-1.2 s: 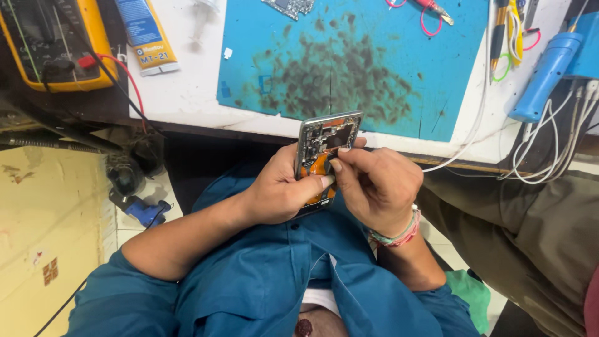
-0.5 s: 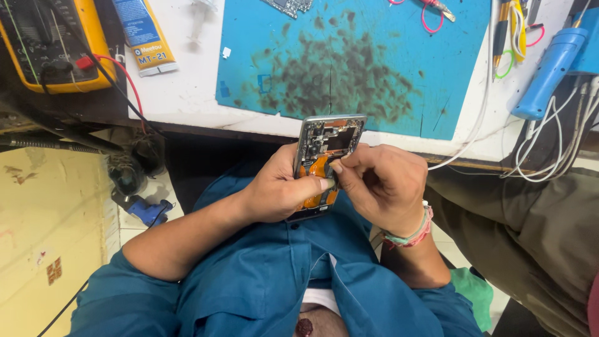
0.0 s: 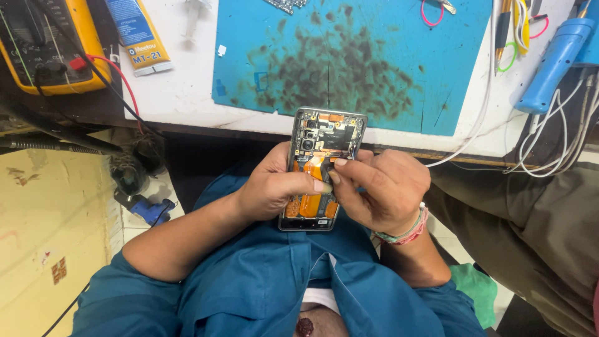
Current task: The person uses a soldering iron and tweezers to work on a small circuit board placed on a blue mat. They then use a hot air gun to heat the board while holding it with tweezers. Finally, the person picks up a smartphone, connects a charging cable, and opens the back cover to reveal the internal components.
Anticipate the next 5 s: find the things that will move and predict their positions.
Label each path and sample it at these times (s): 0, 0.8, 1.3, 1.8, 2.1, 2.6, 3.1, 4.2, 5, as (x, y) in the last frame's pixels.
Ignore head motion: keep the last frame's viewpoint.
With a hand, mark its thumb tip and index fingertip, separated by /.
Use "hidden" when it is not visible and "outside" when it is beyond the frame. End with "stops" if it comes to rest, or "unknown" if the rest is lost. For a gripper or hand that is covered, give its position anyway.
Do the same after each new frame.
smartphone with open back: (321, 169) (322, 180) (322, 181) (328, 187) (330, 188) (328, 186) (330, 186) (332, 184) (323, 176)
left hand: (320, 187)/(343, 164) (316, 174)/(344, 159) (320, 172)/(346, 162) (324, 183)/(356, 164) (329, 186)/(357, 173) (333, 180)/(351, 177) (335, 180)/(358, 168) (333, 195)/(359, 158) (323, 191)/(353, 152)
right hand: (337, 168)/(344, 161) (343, 187)/(344, 171) (342, 192)/(345, 173) (373, 183)/(386, 170) (357, 170)/(379, 149) (346, 163)/(353, 157) (374, 154)/(376, 149) (355, 170)/(384, 123) (348, 160)/(376, 106)

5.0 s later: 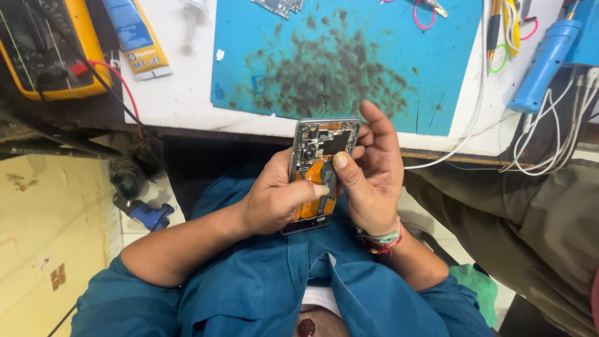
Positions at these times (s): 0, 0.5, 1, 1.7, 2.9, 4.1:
smartphone with open back: (319, 175) (321, 169) (313, 168) (311, 150) (304, 198) (257, 89)
left hand: (320, 190)/(348, 150) (321, 182)/(342, 141) (316, 177)/(341, 142) (321, 193)/(291, 118) (313, 214)/(326, 198) (244, 68)/(240, 48)
right hand: (344, 158)/(370, 105) (347, 148)/(354, 116) (341, 140)/(346, 111) (349, 164)/(352, 149) (333, 182)/(338, 172) (331, 164)/(330, 158)

